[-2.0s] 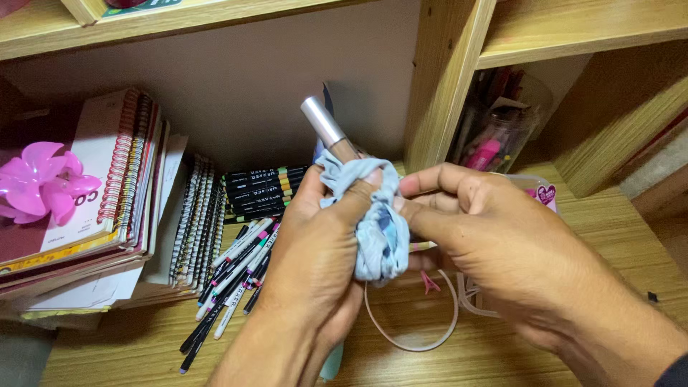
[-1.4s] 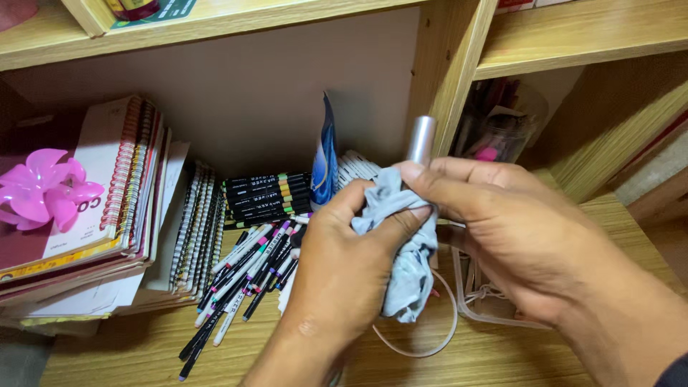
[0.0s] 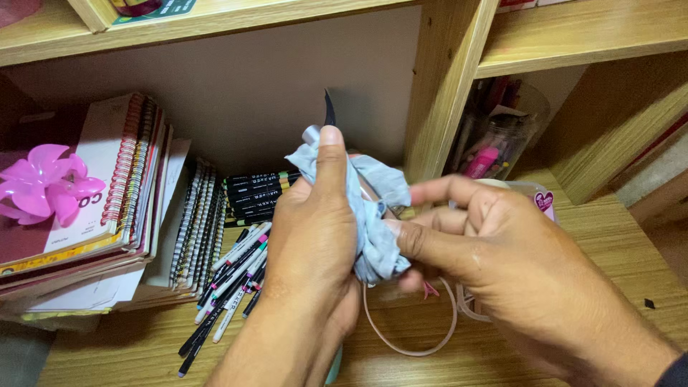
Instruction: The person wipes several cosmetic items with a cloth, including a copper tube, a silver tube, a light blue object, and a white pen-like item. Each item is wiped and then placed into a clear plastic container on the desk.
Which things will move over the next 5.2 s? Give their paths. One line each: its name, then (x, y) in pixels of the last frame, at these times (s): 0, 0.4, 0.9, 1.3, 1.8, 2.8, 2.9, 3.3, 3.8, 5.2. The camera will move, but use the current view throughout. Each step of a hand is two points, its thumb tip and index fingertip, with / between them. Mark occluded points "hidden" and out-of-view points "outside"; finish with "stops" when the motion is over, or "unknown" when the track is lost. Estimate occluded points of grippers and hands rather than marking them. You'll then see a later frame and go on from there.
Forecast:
light blue patterned cloth: (369, 210) (389, 224) (307, 193) (382, 198) (382, 215) (359, 210) (365, 209) (380, 229) (382, 216) (414, 254)
brown brow gel tube with silver cap: (353, 177) (368, 159) (362, 180) (363, 157) (365, 164) (375, 173) (374, 172) (368, 182) (385, 183) (378, 170)
left hand: (327, 138)/(366, 174) (391, 150)/(410, 159) (238, 140)/(289, 125) (404, 156)/(430, 180) (405, 182)/(416, 181) (331, 138)/(378, 147) (306, 129)/(384, 135) (371, 165)/(384, 174) (370, 152)/(383, 162) (405, 177)/(419, 197)
right hand: (401, 223)/(392, 206) (418, 229)/(411, 220) (405, 219)/(392, 228) (411, 231)/(407, 224) (422, 231)/(413, 224) (413, 225)/(409, 213) (418, 221)/(413, 210) (414, 223)/(409, 227) (414, 224)/(405, 192) (432, 228)/(439, 287)

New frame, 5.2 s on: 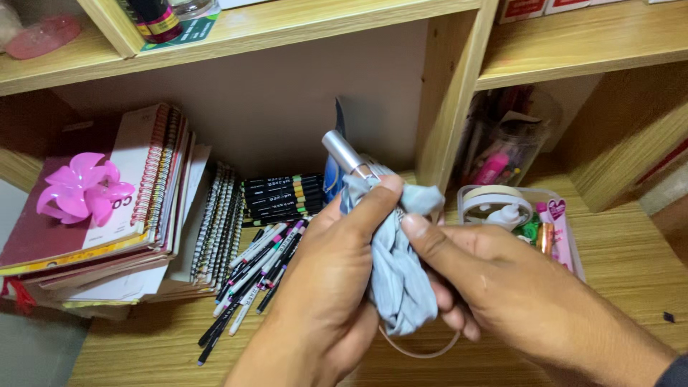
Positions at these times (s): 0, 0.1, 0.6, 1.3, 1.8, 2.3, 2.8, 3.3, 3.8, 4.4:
light blue patterned cloth: (396, 258) (382, 263) (316, 310) (237, 323) (275, 247) (283, 267) (263, 268) (282, 275) (257, 236) (307, 229)
brown brow gel tube with silver cap: (365, 177) (349, 180) (333, 239) (271, 231) (262, 207) (248, 188) (266, 193) (280, 195) (288, 221) (297, 188)
left hand: (388, 185)/(403, 204) (378, 184)/(389, 201) (343, 273)/(362, 280) (265, 280)/(282, 287) (275, 253)/(279, 245) (249, 195)/(280, 220) (243, 189)/(281, 206) (281, 218)/(306, 216) (226, 163)/(252, 168) (291, 215)/(301, 221)
right hand: (418, 233)/(425, 290) (405, 245)/(418, 301) (331, 231)/(332, 248) (280, 222)/(267, 238) (259, 202)/(254, 213) (240, 195)/(238, 206) (265, 172)/(258, 185) (272, 167)/(270, 179) (287, 179)/(285, 183) (290, 171)/(290, 180)

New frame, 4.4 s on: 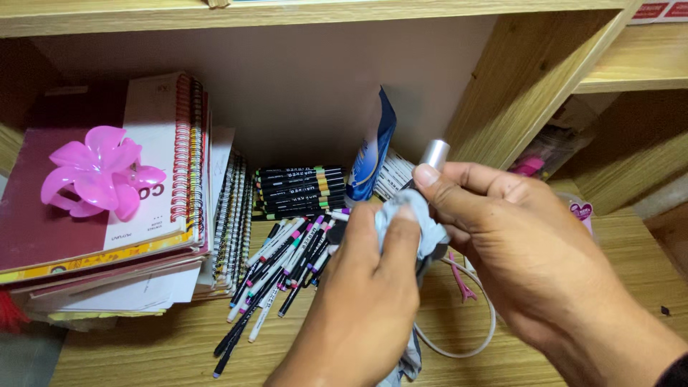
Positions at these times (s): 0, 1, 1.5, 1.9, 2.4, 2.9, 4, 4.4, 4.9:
light blue patterned cloth: (414, 236) (406, 290) (438, 256) (454, 244) (435, 259) (369, 273) (337, 242) (371, 240) (389, 267)
brown brow gel tube with silver cap: (419, 191) (422, 190) (452, 180) (451, 190) (456, 192) (459, 224) (418, 261) (392, 250) (437, 195)
left hand: (405, 220)/(395, 226) (400, 229)/(429, 253) (434, 230)/(431, 257) (452, 230)/(442, 237) (445, 217)/(444, 224) (353, 205)/(378, 219) (325, 175)/(333, 177) (391, 227)/(392, 214) (409, 284)/(401, 255)
right hand: (421, 173)/(400, 182) (438, 162)/(408, 161) (474, 150)/(447, 154) (455, 172)/(444, 178) (455, 174)/(452, 181) (465, 191)/(460, 194) (418, 236)/(405, 230) (414, 218)/(396, 210) (452, 155)/(447, 149)

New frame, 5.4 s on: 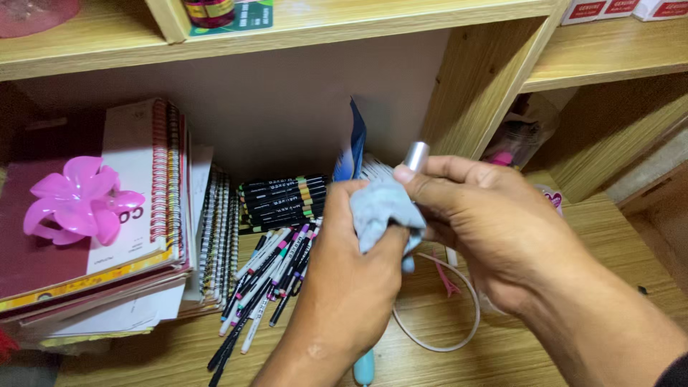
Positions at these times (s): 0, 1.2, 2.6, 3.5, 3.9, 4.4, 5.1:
light blue patterned cloth: (385, 217) (488, 230) (368, 317) (394, 287) (416, 233) (390, 215) (388, 250)
brown brow gel tube with silver cap: (406, 188) (507, 242) stops
small pink tower-shaped clip: (446, 279) (446, 279) (446, 279) (434, 292) (429, 260) (436, 239) (492, 273)
left hand: (402, 221)/(379, 194) (499, 221)/(487, 213) (360, 320)/(344, 288) (398, 272)/(394, 262) (433, 222)/(437, 221) (387, 186)/(393, 183) (368, 206)/(386, 219)
right hand: (404, 174)/(391, 173) (531, 230)/(538, 216) (442, 344)/(442, 312) (441, 292)/(442, 287) (442, 263)/(426, 254) (454, 261)/(442, 261) (503, 244)/(508, 224)

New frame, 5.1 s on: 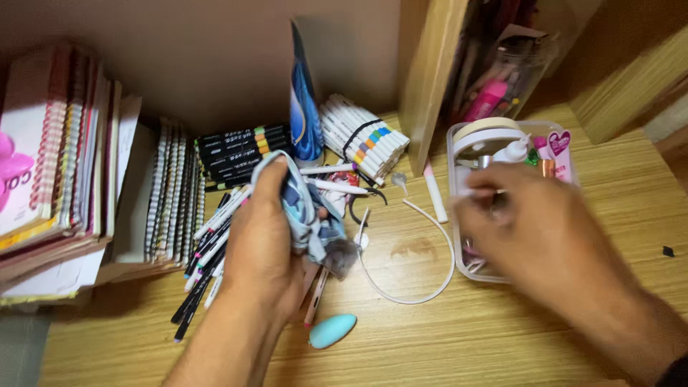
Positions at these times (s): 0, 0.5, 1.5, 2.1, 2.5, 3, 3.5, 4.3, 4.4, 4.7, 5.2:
light blue patterned cloth: (306, 215) (281, 263) (313, 295) (322, 278) (340, 221) (351, 201) (357, 202) (377, 208) (372, 209) (361, 206) (374, 206)
small pink tower-shaped clip: (450, 240) (498, 269) (498, 269) (498, 269) hidden hidden hidden hidden hidden hidden hidden
light blue egg-shaped object: (332, 330) (332, 330) (332, 332) (333, 266) (364, 205) (375, 163) (382, 163) hidden hidden hidden (396, 178)
left hand: (280, 163)/(305, 178) (282, 254)/(281, 245) (328, 323)/(326, 277) (337, 303)/(326, 276) (348, 238)/(344, 199) (360, 202)/(350, 147) (362, 181)/(377, 168) (383, 187)/(400, 182) (374, 185)/(395, 173) (363, 165)/(392, 180) (374, 165)/(392, 156)
right hand: (456, 206)/(472, 179) (358, 330)/(341, 276) (362, 331)/(343, 288) (350, 295)/(340, 281) (390, 199)/(373, 215) (415, 164)/(383, 174) (404, 168)/(380, 164) (406, 153)/(398, 212) (414, 153)/(413, 210) (395, 141)/(401, 217) (404, 142)/(374, 190)

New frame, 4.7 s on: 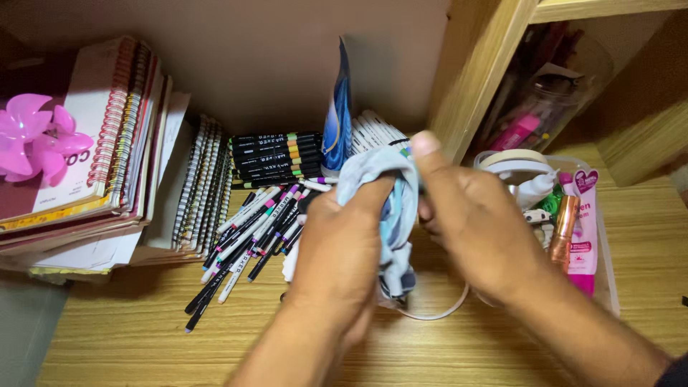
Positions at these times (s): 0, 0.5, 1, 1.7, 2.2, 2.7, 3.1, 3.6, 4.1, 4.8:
light blue patterned cloth: (389, 210) (404, 210) (410, 210) (398, 211) (356, 207) (389, 178) (395, 203) (356, 206) (364, 220) (343, 212)
light blue egg-shaped object: hidden (431, 184) (440, 181) (426, 170) (438, 163) (415, 157) (407, 174) (398, 193) (382, 190) (370, 197)
left hand: (396, 171)/(421, 187) (408, 171)/(426, 165) (412, 171)/(430, 173) (398, 164)/(418, 165) (329, 169)/(345, 167) (413, 161)/(399, 128) (401, 188)/(408, 194) (348, 150)/(341, 144) (343, 175)/(357, 156) (343, 171)/(363, 175)
right hand: (427, 152)/(424, 224) (437, 153)/(401, 196) (454, 152)/(432, 202) (441, 144)/(433, 196) (466, 151)/(425, 161) (412, 191)/(379, 159) (410, 230)/(383, 217) (414, 207)/(393, 179) (383, 213)/(378, 185) (355, 218)/(362, 190)

